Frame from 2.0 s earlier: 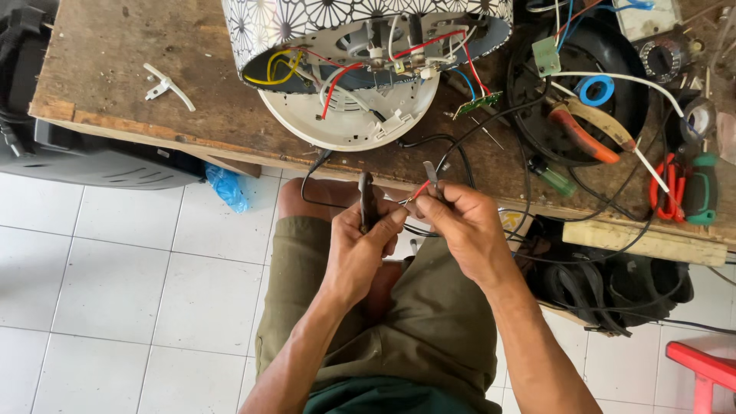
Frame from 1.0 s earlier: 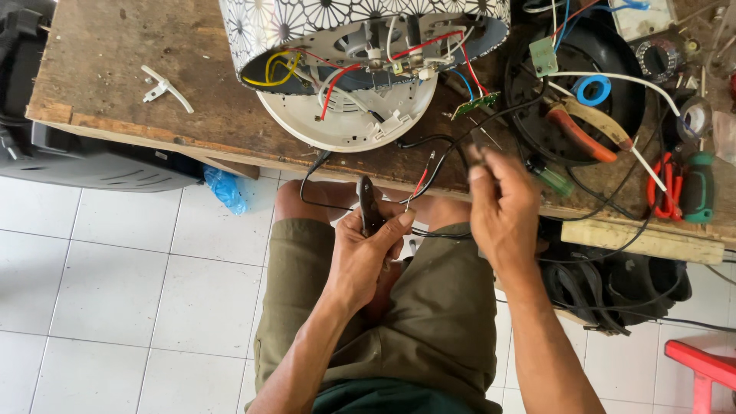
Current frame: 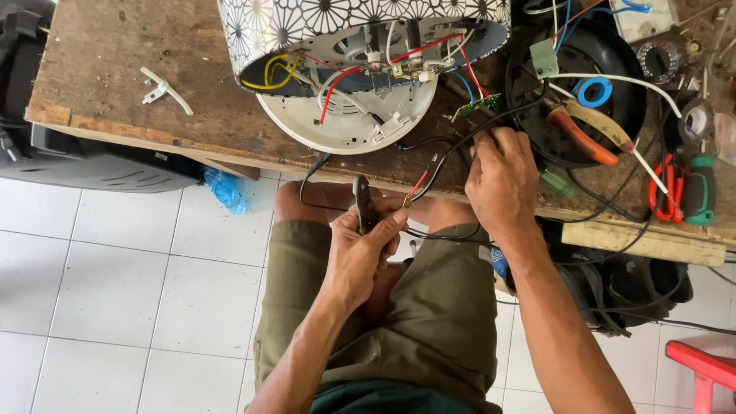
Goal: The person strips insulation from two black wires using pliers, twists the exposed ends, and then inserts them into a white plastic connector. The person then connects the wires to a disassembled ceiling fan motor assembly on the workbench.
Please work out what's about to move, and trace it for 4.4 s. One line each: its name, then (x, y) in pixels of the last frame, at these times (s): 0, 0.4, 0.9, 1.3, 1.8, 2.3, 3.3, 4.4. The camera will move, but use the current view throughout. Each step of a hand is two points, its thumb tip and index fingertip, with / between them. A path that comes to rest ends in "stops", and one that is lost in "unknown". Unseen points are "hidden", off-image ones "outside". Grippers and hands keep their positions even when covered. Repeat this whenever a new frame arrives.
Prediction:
dark metal pliers with worn handles: (365, 207) (368, 208) (372, 211) (378, 214) (379, 214) (379, 214) (382, 216) (376, 214)
short red wire: (420, 182) (419, 181) (428, 190) (425, 195) (425, 194) (425, 197) (430, 200) (418, 193)
left hand: (405, 209)/(405, 206) (410, 212)/(406, 209) (416, 217)/(411, 218) (424, 219)/(419, 221) (422, 220)/(417, 222) (422, 223)/(418, 227) (421, 226)/(418, 229) (416, 220)/(414, 223)
right hand: (478, 145)/(475, 136) (466, 188)/(460, 171) (425, 207)/(418, 205) (424, 209)/(416, 209) (425, 210)/(417, 208) (424, 208)/(417, 203) (418, 209)/(415, 217) (421, 216)/(413, 210)

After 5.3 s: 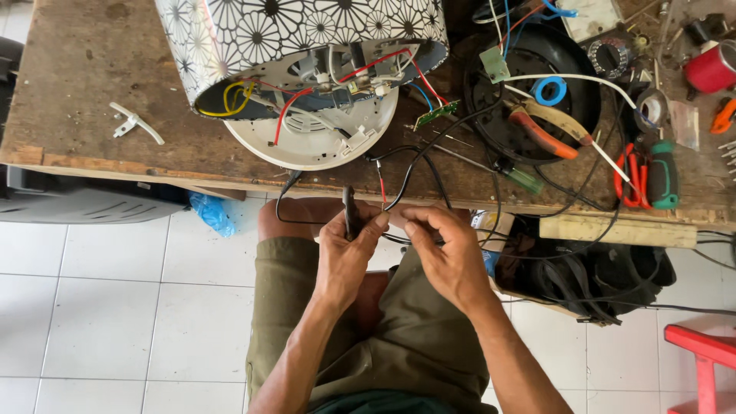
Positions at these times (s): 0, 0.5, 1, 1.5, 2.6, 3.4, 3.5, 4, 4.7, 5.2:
dark metal pliers with worn handles: (351, 215) (345, 213) (343, 216) (369, 264) (397, 236) (398, 240) (400, 242) (402, 252) (404, 264) (399, 258)
short red wire: (383, 189) (380, 188) (376, 184) (375, 181) (389, 196) (391, 203) (393, 208) (398, 216) (392, 237) (385, 229)
left hand: (387, 211)/(384, 219) (384, 212)/(382, 218) (398, 215)/(392, 224) (377, 214)/(376, 209) (368, 217)/(376, 207) (369, 224)/(376, 215) (371, 228)/(378, 217) (377, 238)/(375, 237) (372, 262)/(380, 274) (369, 249)/(366, 253)
right hand: (408, 221)/(400, 214) (393, 223)/(388, 213) (354, 272)/(360, 231) (355, 283)/(353, 278) (387, 246)/(402, 262) (386, 247)/(396, 259) (384, 247)/(394, 261) (383, 247)/(398, 263) (386, 263)/(396, 263) (392, 258)/(401, 258)

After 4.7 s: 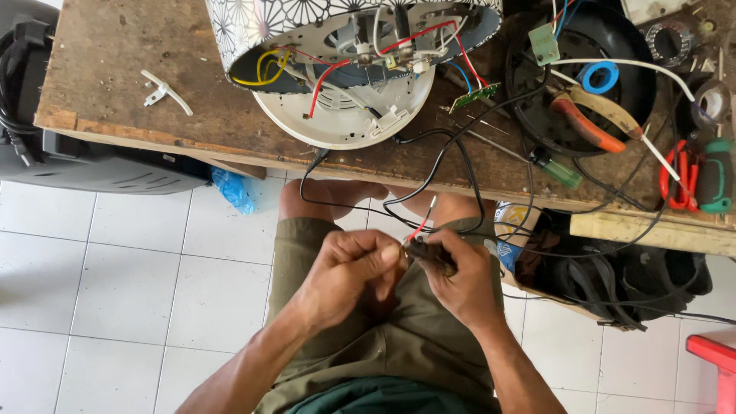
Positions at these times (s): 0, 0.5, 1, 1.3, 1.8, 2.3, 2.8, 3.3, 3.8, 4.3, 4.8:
dark metal pliers with worn handles: (430, 254) (425, 248) (424, 246) (425, 260) (428, 235) (429, 245) (454, 229) (445, 233) (445, 231) (448, 235) (448, 238)
short red wire: (420, 227) (414, 217) (408, 219) (413, 232) (411, 200) (413, 215) (449, 189) (441, 190) (445, 191) (448, 194) (450, 199)
tiny metal wire lead: hidden hidden hidden hidden hidden hidden (406, 228) (414, 214) (400, 190) (408, 169) (416, 152)
left hand: (399, 250)/(406, 263) (398, 237)/(394, 240) (376, 240)/(383, 248) (391, 257)/(400, 267) (387, 240)/(389, 246) (396, 231)/(394, 233) (396, 236)/(404, 235) (412, 217)/(418, 210) (398, 193)/(397, 188) (419, 160)/(419, 160) (402, 165)/(408, 156)
right hand: (411, 252)/(422, 253) (418, 248)/(427, 248) (419, 248)/(428, 253) (409, 253)/(418, 255) (420, 244)/(430, 246) (425, 239)/(434, 244) (429, 228)/(446, 244) (423, 247)/(422, 274) (425, 234)/(431, 256) stops

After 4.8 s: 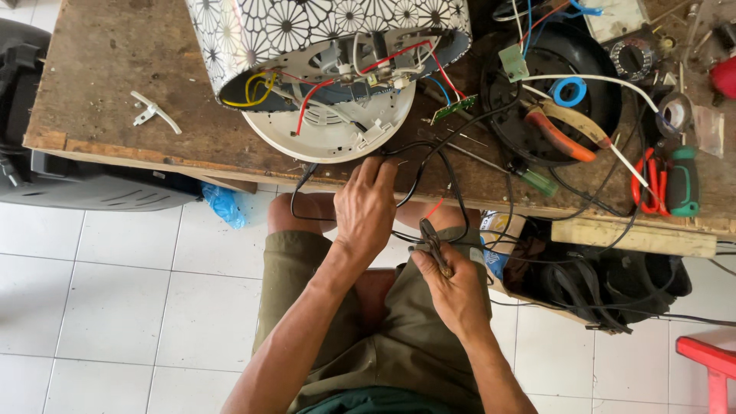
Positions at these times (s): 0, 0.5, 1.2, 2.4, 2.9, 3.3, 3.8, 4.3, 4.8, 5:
dark metal pliers with worn handles: (434, 246) (430, 247) (418, 243) (361, 213) (373, 211) (374, 213) (375, 212) (375, 211) (375, 215) (374, 218)
short red wire: (435, 208) (430, 209) (419, 209) (373, 185) (391, 185) (392, 188) (396, 190) (389, 194) hidden hidden
small metal cutter blade: (452, 135) (452, 135) (452, 135) (452, 135) (462, 138) (470, 171) (392, 192) hidden hidden hidden
left hand: (388, 177)/(393, 168) (381, 180)/(378, 183) (426, 265)/(411, 244) (378, 211)/(382, 229) (386, 208)/(380, 227) (383, 207)/(376, 225) (380, 217)/(371, 220) (379, 218)/(370, 219) (378, 226)/(372, 228) (379, 224)/(374, 233)
right hand: (416, 242)/(422, 264) (412, 246)/(421, 269) (407, 256)/(405, 252) (390, 269)/(397, 271) (472, 155)/(467, 153) (489, 198)/(477, 172) (406, 200)/(394, 194) (402, 200)/(388, 191) (395, 204)/(390, 197) (392, 203)/(391, 201)

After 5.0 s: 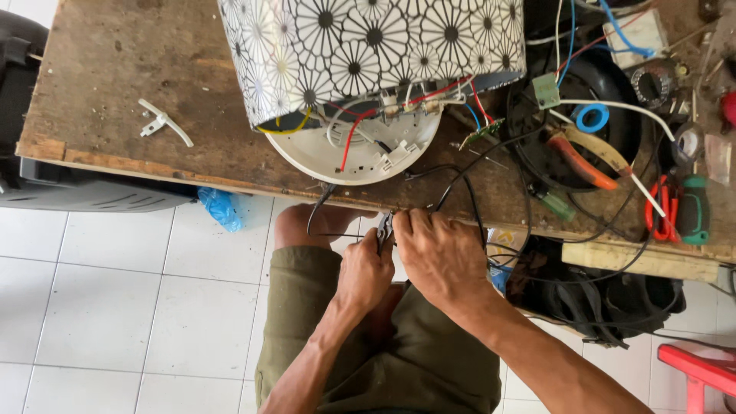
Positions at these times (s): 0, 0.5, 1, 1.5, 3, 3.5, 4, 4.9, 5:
dark metal pliers with worn handles: (383, 231) (390, 224) (393, 220) (393, 222) stops
left hand: (389, 238)/(383, 245) (395, 228)/(392, 242) (401, 221)/(394, 239) (402, 223)/(391, 238) (400, 239)/(392, 248) (399, 245)/(389, 249) (405, 230)/(399, 248) (401, 237)/(393, 252) (400, 238)/(393, 253)
right hand: (411, 223)/(409, 220) (423, 211)/(415, 208) (426, 208)/(423, 202) (430, 210)/(419, 209) (433, 215)/(420, 213) (415, 220)/(415, 213) (419, 213)/(416, 204) (430, 221)/(416, 211) (425, 215)/(416, 211)

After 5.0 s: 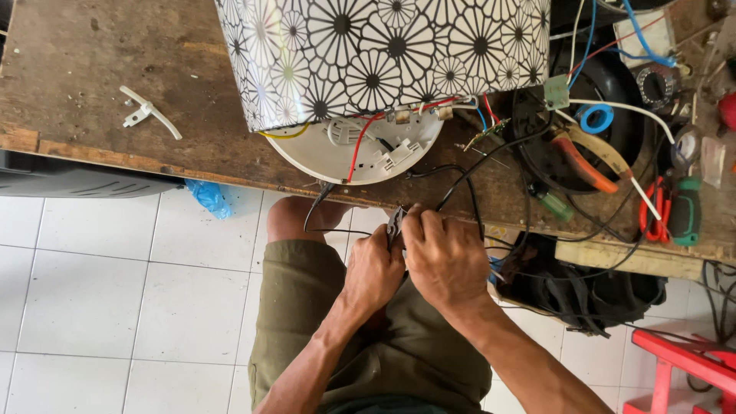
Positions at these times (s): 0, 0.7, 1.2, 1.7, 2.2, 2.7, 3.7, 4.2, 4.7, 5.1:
dark metal pliers with worn handles: (394, 227) (392, 229) (391, 235) (394, 251) (377, 240) (369, 237) (214, 102) (238, 150) stops
short red wire: hidden hidden (411, 216) (431, 222) (420, 241) (410, 246) (455, 213) (441, 227) (402, 251) (388, 244)
small metal cutter blade: hidden hidden (430, 223) (444, 219) (436, 249) (432, 242) (481, 210) (467, 223) (470, 186) (472, 161)
left hand: (397, 239)/(390, 253) (401, 230)/(395, 253) (408, 243)/(401, 272) (411, 258)/(412, 271) (412, 245)/(410, 246) (400, 244)/(397, 248) (222, 133)/(198, 98) (332, 210)/(332, 181) (401, 260)/(398, 261) (393, 254)/(391, 248)
right hand: (426, 220)/(417, 216) (425, 219)/(419, 208) (423, 233)/(426, 210) (428, 231)/(425, 229) (423, 252)/(420, 257) (422, 248)/(418, 243) (465, 221)/(463, 214) (449, 235)/(447, 226) (441, 243)/(437, 231) (483, 165)/(485, 159)

